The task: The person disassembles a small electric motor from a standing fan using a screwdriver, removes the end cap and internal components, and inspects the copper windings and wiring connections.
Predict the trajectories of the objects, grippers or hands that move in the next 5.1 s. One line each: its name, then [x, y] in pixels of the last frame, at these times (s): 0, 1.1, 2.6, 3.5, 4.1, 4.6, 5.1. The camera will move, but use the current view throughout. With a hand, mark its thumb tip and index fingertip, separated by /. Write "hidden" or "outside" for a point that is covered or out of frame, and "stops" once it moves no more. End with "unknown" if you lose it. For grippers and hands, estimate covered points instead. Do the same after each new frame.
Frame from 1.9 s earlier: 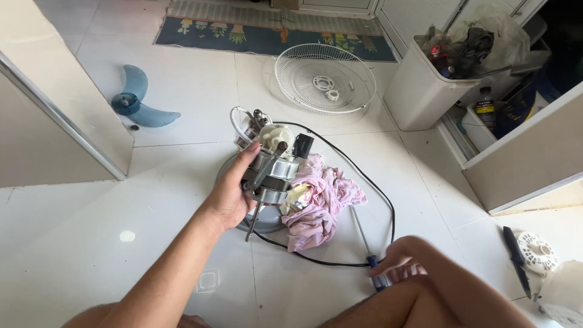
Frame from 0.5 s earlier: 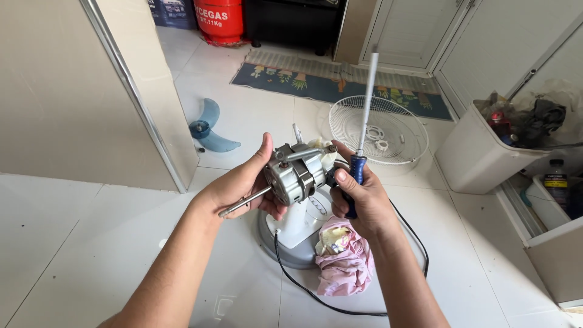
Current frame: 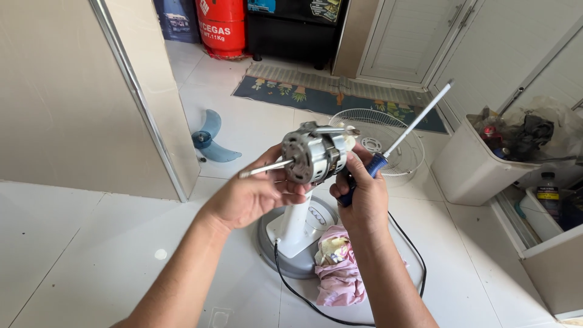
silver fan motor with white gearbox: [315, 153] [245, 160] [246, 163] [247, 162] [248, 161] [248, 163] [253, 162]
long screwdriver with bright blue handle: [386, 154] [373, 222] [355, 192] [352, 196] [350, 199] [350, 201] [364, 193]
left hand: [282, 189]/[298, 144] [212, 132]/[245, 132] [220, 138]/[232, 137] [221, 138]/[235, 141] [223, 140]/[230, 144] [223, 143]/[233, 141] [227, 143]/[233, 141]
right hand: [349, 156]/[350, 145] [402, 256]/[404, 234] [398, 208]/[396, 200] [402, 207]/[394, 207] [403, 202]/[394, 219] [402, 216]/[398, 201] [421, 211]/[414, 195]

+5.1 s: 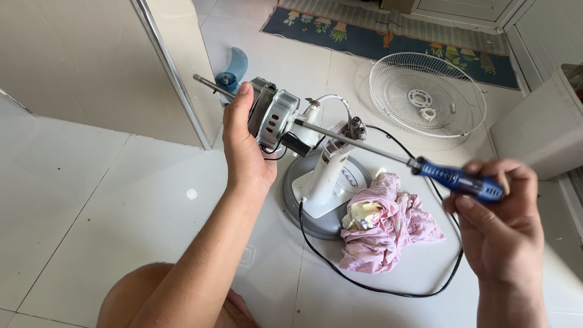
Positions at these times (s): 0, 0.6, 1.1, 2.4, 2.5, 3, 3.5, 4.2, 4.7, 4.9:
silver fan motor with white gearbox: [274, 115] [276, 115] [277, 114] [276, 118] [274, 117] [275, 118] [267, 118] [252, 124] [245, 123] [244, 123]
long screwdriver with bright blue handle: [408, 162] [404, 172] [414, 163] [407, 180] [407, 180] [403, 179] [381, 177] [358, 166] [344, 170] [339, 174]
left hand: [243, 88]/[252, 87] [241, 87]/[251, 85] [243, 87]/[253, 86] [237, 90]/[260, 93] [237, 90]/[260, 93] [236, 88]/[255, 90] [232, 91]/[251, 91] [216, 97]/[236, 96] [207, 101]/[236, 99] [209, 99]/[234, 98]
right hand: [483, 192]/[477, 172] [501, 183]/[493, 152] [490, 186]/[483, 168] [476, 195]/[485, 196] [476, 196]/[486, 195] [470, 195]/[479, 192] [442, 197]/[450, 188] [426, 158]/[413, 173] [401, 177]/[389, 189] [382, 199]/[379, 193]

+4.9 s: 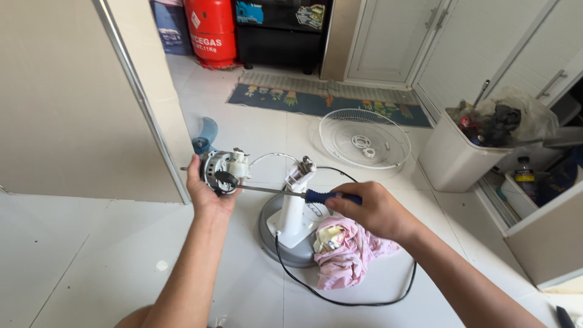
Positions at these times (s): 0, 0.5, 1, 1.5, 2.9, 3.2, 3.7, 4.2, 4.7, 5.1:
long screwdriver with bright blue handle: [299, 194] [291, 180] [275, 156] [270, 156] [264, 162] [262, 164] [264, 172] [286, 161] [290, 151] [288, 149]
left hand: [193, 155]/[212, 152] [196, 163]/[218, 152] [197, 167]/[218, 154] [198, 170]/[217, 158] [200, 170]/[218, 155] [198, 170]/[218, 154] [196, 170]/[216, 156] [201, 162]/[218, 149] stops
right hand: [330, 206]/[328, 204] [322, 164]/[327, 162] [307, 135]/[313, 127] [297, 141]/[304, 113] [284, 150]/[302, 114] [282, 151]/[301, 111] [283, 163]/[290, 135] [328, 140]/[332, 133] stops

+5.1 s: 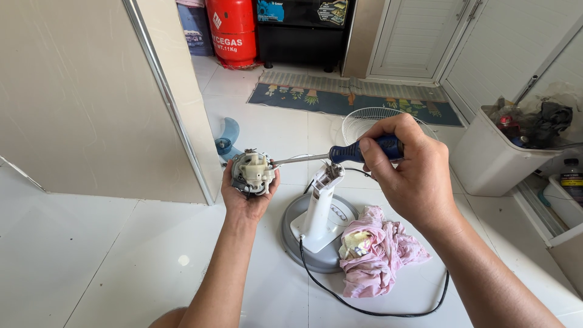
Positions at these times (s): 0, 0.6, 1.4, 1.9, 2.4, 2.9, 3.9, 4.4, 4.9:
silver fan motor with white gearbox: [252, 172] [253, 172] [253, 171] [253, 171] [254, 173] [258, 174] [263, 166] [297, 155] [298, 160]
long screwdriver with bright blue handle: [328, 156] [321, 158] [320, 156] [318, 159] [327, 155] [445, 187] [388, 244] stops
left hand: [230, 161]/[247, 153] [229, 162]/[247, 153] [230, 163]/[246, 153] [228, 163]/[245, 152] [228, 166]/[248, 153] [233, 168]/[253, 154] [237, 155]/[263, 144] [286, 151]/[300, 140] [265, 142]/[304, 136]
right hand: [366, 142]/[372, 138] [353, 149]/[365, 141] [355, 144]/[364, 137] [347, 146]/[363, 140] [361, 161]/[343, 127] [476, 186]/[467, 191] [578, 286]/outside outside outside

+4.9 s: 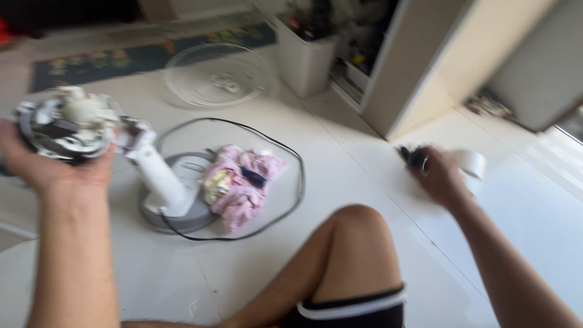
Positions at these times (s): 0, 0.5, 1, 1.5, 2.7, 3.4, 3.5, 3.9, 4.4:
silver fan motor with white gearbox: [67, 123] [23, 136] [25, 130] [23, 130] [32, 128] [34, 131] [36, 130] [24, 129] [36, 127]
short screwdriver with dark navy handle: [418, 160] [185, 31] [109, 66] [76, 102] [50, 96] [47, 109] [51, 110] [126, 137] [130, 137]
left hand: outside/[53, 93] outside outside/[6, 107] outside outside outside/[7, 132] outside/[7, 132] outside outside/[7, 115]
right hand: [408, 168]/[418, 158] [208, 51]/[215, 23] [132, 58]/[137, 56] [100, 100]/[107, 87] [58, 111]/[48, 101] [45, 121]/[48, 116] [49, 123]/[50, 117] [48, 119]/[78, 112] [59, 129]/[88, 118]

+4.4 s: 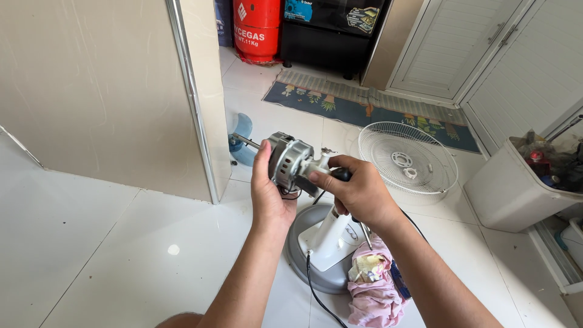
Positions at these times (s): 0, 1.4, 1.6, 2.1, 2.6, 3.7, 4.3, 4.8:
silver fan motor with white gearbox: [293, 163] [282, 169] [279, 169] [274, 169] [276, 171] stops
short screwdriver with dark navy handle: [355, 211] [337, 150] [333, 152] [325, 145] [324, 146] [328, 150] [328, 152] [369, 173]
left hand: [261, 144]/[280, 143] [259, 161]/[282, 148] [255, 160]/[277, 148] [250, 164]/[269, 150] [251, 164]/[271, 150] stops
right hand: [311, 177]/[325, 171] [336, 159]/[347, 130] [344, 165]/[346, 132] [328, 142]/[329, 120] [325, 153]/[335, 112] [329, 150]/[338, 125] [337, 159]/[332, 124] [379, 166]/[370, 144]

